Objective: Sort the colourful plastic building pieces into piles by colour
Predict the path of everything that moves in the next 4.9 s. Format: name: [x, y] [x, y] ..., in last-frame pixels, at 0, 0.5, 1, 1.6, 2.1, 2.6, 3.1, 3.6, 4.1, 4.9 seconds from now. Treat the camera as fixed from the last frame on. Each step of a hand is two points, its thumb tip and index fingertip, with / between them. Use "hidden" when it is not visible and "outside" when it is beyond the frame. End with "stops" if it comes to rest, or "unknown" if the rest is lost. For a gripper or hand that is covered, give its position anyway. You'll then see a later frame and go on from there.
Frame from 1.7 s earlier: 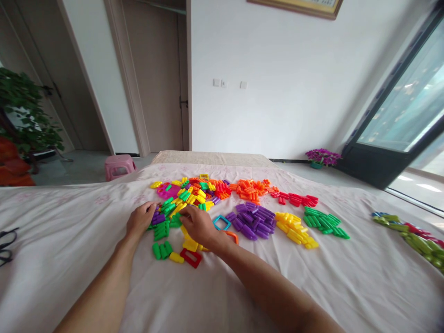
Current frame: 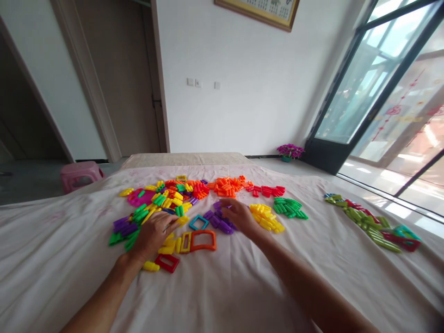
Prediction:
yellow double tube block: [182, 221] [229, 210] [253, 209] hidden hidden hidden hidden hidden hidden hidden
yellow tube blocks: [167, 247] [167, 247] [167, 247] [167, 247] [167, 247] [167, 247] [200, 219] [225, 198] hidden hidden
left hand: [179, 223]/[178, 222] [160, 212]/[163, 212] [116, 219]/[117, 217] [117, 217]/[118, 220] [119, 216]/[121, 220] [124, 217]/[126, 218] stops
right hand: [224, 209]/[220, 201] [232, 205]/[226, 203] [254, 208]/[251, 202] [253, 211]/[250, 205] [255, 209]/[257, 205] [217, 226]/[213, 223] [165, 254]/[164, 249] [229, 198]/[227, 201] [268, 197]/[267, 202] [170, 237]/[166, 239]

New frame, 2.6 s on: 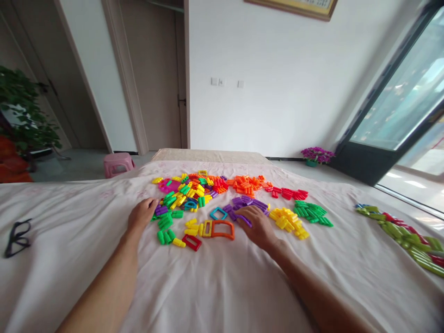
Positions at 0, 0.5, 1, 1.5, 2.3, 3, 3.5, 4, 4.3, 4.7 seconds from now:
yellow tube blocks: [192, 229] [221, 210] [246, 194] hidden hidden hidden hidden hidden hidden hidden
yellow single peg: [191, 222] [191, 222] [191, 222] [191, 222] [189, 223] [243, 188] [274, 194] hidden hidden hidden
left hand: [157, 200]/[158, 202] [157, 200]/[157, 203] [156, 201]/[154, 204] [156, 201]/[155, 203] [156, 200]/[156, 202] [156, 200]/[155, 203] [156, 201]/[154, 203] [150, 198]/[153, 196] [145, 204]/[146, 192] [151, 198]/[144, 190]
right hand: [238, 219]/[234, 215] [191, 235]/[191, 231] [250, 195]/[247, 198] [290, 198]/[289, 204] [195, 223]/[191, 224] [243, 190]/[241, 192] [275, 196]/[276, 199] unknown

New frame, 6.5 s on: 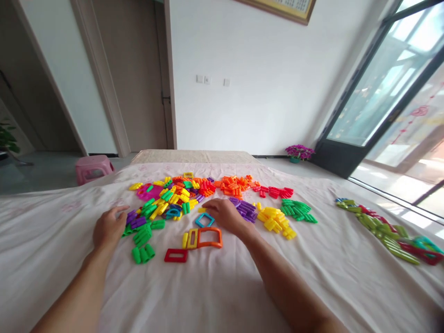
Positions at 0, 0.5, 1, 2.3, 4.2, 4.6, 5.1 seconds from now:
yellow double tube block: [203, 210] [229, 220] [256, 231] stops
yellow single peg: [185, 240] [185, 240] [185, 240] [257, 205] hidden hidden hidden
right hand: [208, 209]/[201, 208] [271, 199]/[270, 202] [189, 242]/[180, 237] [261, 210]/[254, 202] [260, 210]/[253, 210] [259, 226]/[253, 219] [216, 210]/[207, 204]

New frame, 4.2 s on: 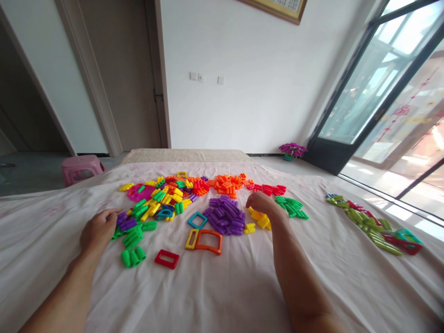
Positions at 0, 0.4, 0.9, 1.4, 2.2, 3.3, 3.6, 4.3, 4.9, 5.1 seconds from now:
yellow tube block: hidden hidden hidden [186, 208] [178, 211] [258, 198] [255, 207] hidden hidden hidden
left hand: [115, 213]/[119, 211] [115, 214]/[119, 211] [115, 213]/[121, 211] [116, 212]/[122, 210] [143, 206]/[145, 201] [106, 210]/[108, 204] [110, 212]/[111, 206] [112, 219]/[116, 208] stops
right hand: [253, 207]/[246, 208] [252, 223]/[247, 216] [208, 209]/[200, 203] [186, 213]/[187, 204] [180, 214]/[178, 209] [257, 201]/[254, 199] [262, 195]/[260, 198] [177, 216]/[173, 208] [171, 222]/[172, 207] [175, 222]/[174, 211]

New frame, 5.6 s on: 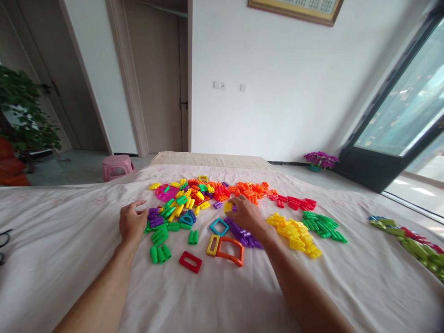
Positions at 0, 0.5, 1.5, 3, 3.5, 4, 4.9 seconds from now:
yellow double tube block: [228, 206] [279, 219] hidden hidden hidden hidden hidden
yellow single peg: [197, 210] [197, 210] [197, 210] [198, 213] [200, 231] [200, 231] [268, 217]
right hand: [229, 212]/[229, 205] [285, 219]/[287, 212] [208, 215]/[201, 209] [204, 214]/[200, 213] [262, 210]/[257, 211] [225, 225]/[225, 225] [272, 216]/[268, 218]

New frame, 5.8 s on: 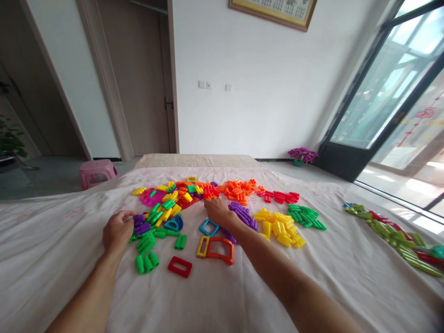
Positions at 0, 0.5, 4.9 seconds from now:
purple tube block: [207, 204] [231, 217] hidden
right hand: [211, 210]/[207, 206] [232, 223]/[227, 214] [276, 209]/[277, 201]

